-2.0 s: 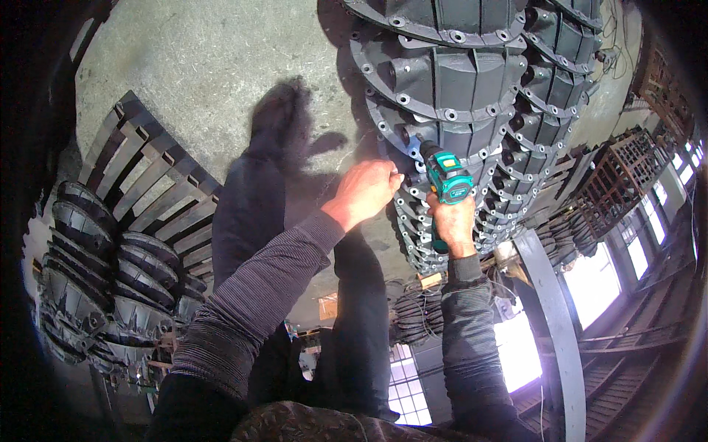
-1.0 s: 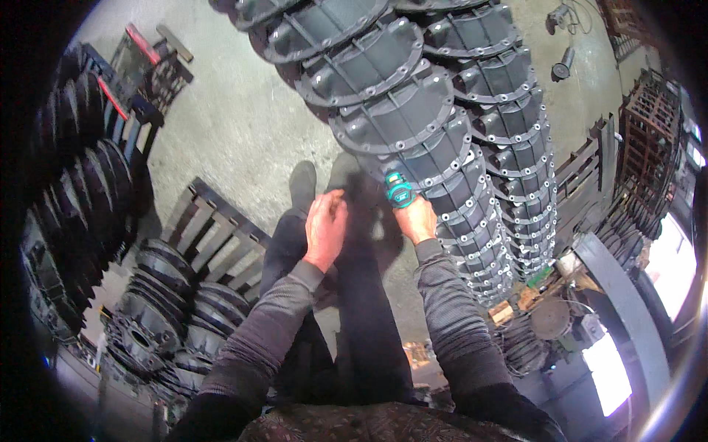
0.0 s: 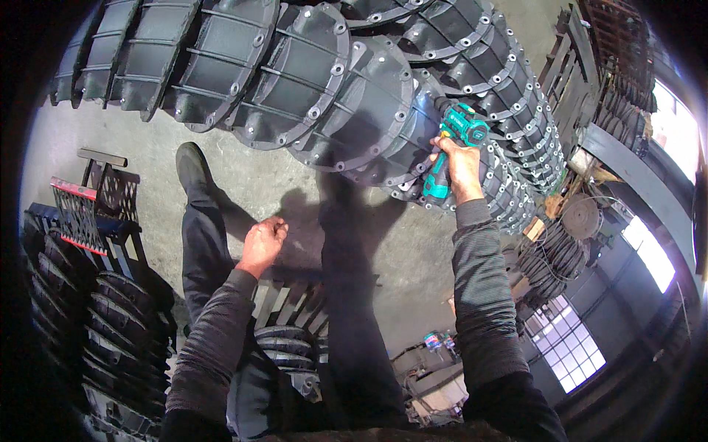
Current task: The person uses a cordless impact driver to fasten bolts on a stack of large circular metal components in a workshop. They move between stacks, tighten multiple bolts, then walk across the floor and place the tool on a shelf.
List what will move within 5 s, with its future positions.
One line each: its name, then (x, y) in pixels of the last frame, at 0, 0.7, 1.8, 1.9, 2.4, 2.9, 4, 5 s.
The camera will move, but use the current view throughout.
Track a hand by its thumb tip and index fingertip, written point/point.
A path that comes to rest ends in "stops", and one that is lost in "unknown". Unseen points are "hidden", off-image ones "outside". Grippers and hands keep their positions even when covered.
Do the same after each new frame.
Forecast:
teal cordless impact driver: (461, 129) (459, 132) (463, 128) (459, 128) (454, 121) (464, 118) (435, 87) (440, 82)
left hand: (285, 226)/(281, 225) (300, 206)/(297, 203) (303, 196)/(302, 195) (302, 195)/(300, 194) (298, 201)/(296, 201) (303, 203)/(298, 206) (298, 197)/(294, 202) (291, 191)/(287, 197)
right hand: (438, 141)/(437, 139) (435, 140)/(438, 137) (443, 145)/(444, 143) (441, 147)/(442, 145) (437, 141)/(439, 139) (450, 141)/(449, 139) (412, 112)/(415, 107) (430, 110)/(433, 112)

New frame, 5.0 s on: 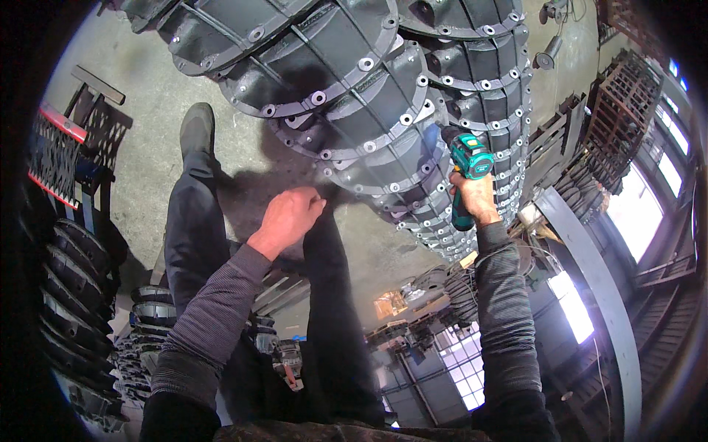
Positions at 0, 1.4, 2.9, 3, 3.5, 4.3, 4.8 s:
teal cordless impact driver: (469, 157) (449, 203) (373, 211) (374, 211) (373, 209) (374, 207) (381, 221)
right hand: (453, 175)/(452, 175) (428, 222)/(428, 212) (361, 227)/(365, 230) (361, 227)/(366, 231) (363, 226)/(369, 231) (363, 231)/(363, 229) (363, 241)/(362, 233)

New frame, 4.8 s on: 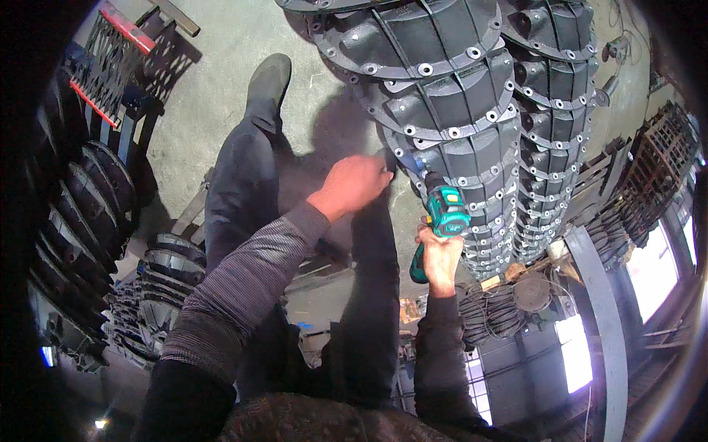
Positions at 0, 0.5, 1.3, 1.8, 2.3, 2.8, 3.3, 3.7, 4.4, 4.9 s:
teal cordless impact driver: (446, 211) (432, 163) (431, 158) (432, 159) (431, 156) (427, 156) (515, 153) (541, 112) (546, 100) (547, 96)
left hand: (386, 176)/(374, 175) (385, 171)/(371, 172) (388, 164)/(377, 164) (393, 160)/(381, 160) (387, 165)/(376, 164) (388, 165)/(377, 164) (386, 173)/(371, 175) stops
right hand: (423, 227)/(424, 219) (404, 183)/(408, 179) (415, 176)/(420, 181) (416, 179)/(420, 186) (416, 176)/(422, 182) (417, 183)/(424, 187) (479, 166)/(487, 157) (510, 116)/(511, 116) (526, 120)/(527, 117) (530, 119)/(529, 117)

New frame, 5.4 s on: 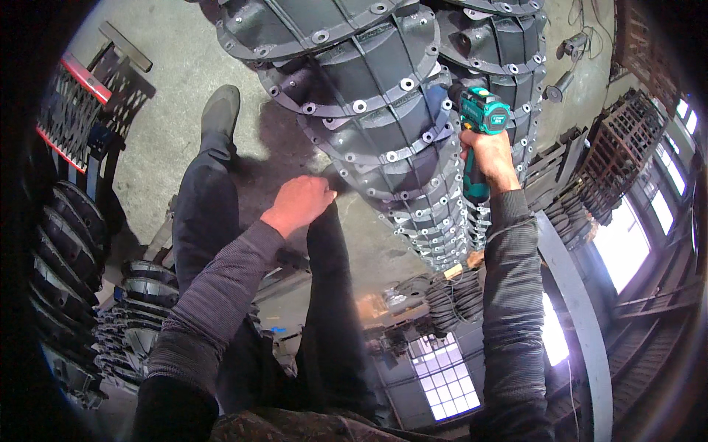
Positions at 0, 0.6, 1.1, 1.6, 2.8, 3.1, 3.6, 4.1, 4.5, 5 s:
teal cordless impact driver: (482, 114) (486, 111) (513, 107) (493, 58) (484, 51) (480, 49) (466, 42) (485, 64) (410, 144) (354, 142)
left hand: (333, 195)/(320, 194) (334, 195)/(319, 196) (338, 190)/(325, 192) (337, 183)/(325, 185) (330, 175)/(323, 179) (310, 161)/(308, 162) (281, 174)/(280, 173) (253, 172)/(249, 171) (231, 134)/(229, 140) (234, 130)/(230, 138)
right hand: (463, 137)/(463, 135) (465, 136)/(467, 133) (488, 129)/(488, 125) (461, 84)/(463, 84) (467, 82)/(470, 83) (465, 80)/(467, 83) (452, 68)/(459, 77) (465, 94)/(467, 98) (377, 173)/(382, 159) (322, 172)/(326, 166)

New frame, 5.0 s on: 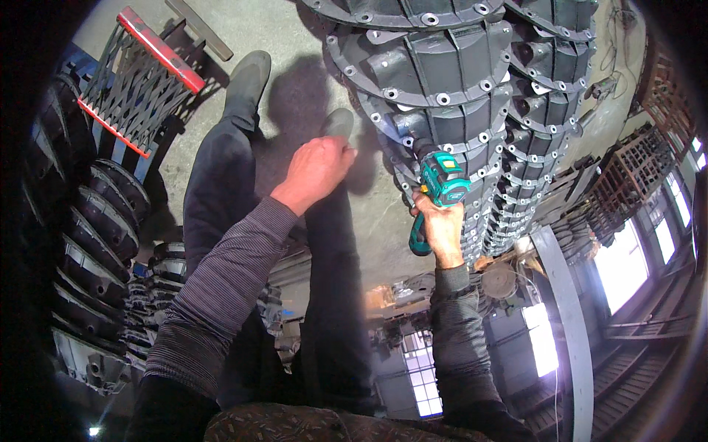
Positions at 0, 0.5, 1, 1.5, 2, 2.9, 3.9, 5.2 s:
teal cordless impact driver: (442, 179) (437, 174) (435, 171) (434, 170) (436, 165) (435, 119) (436, 109) (494, 149)
left hand: (351, 152)/(340, 155) (358, 151)/(347, 152) (367, 146)/(358, 147) (368, 151)/(359, 151) (357, 152)/(348, 152) (349, 132)/(346, 134) (356, 117)/(352, 121) (371, 99)/(363, 107)
right hand: (416, 197)/(418, 192) (411, 188)/(416, 184) (415, 187)/(421, 192) (414, 185)/(422, 191) (417, 188)/(418, 186) (407, 144)/(410, 146) (420, 133)/(432, 141) (465, 174)/(468, 157)

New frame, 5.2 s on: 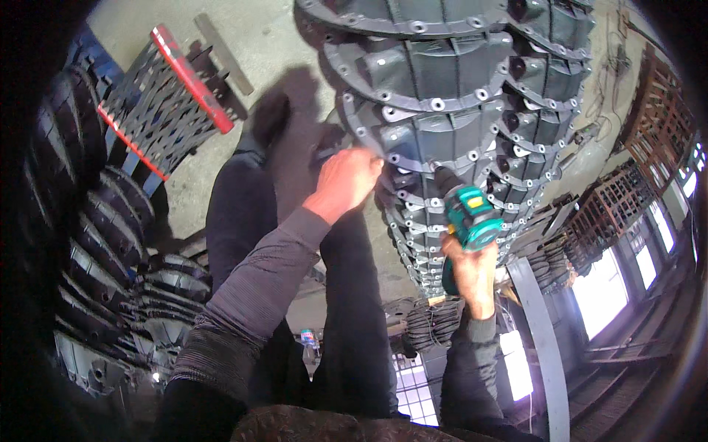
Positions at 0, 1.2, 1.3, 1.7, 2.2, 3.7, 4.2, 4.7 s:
teal cordless impact driver: (471, 217) (534, 149) (534, 149) (536, 140) (537, 138) (557, 84) (558, 68) (559, 66)
left hand: (379, 164)/(370, 167) (378, 159)/(371, 159) (379, 159)/(372, 160) (378, 156)/(374, 157) (381, 162)/(373, 163) (375, 150)/(370, 150) (377, 153)/(372, 157) (376, 153)/(370, 159)
right hand: (446, 235)/(451, 221) (508, 162)/(510, 159) (510, 162)/(511, 159) (517, 162)/(517, 158) (518, 160)/(518, 155) (531, 99)/(529, 97) (538, 90)/(537, 87) (544, 92)/(545, 89)

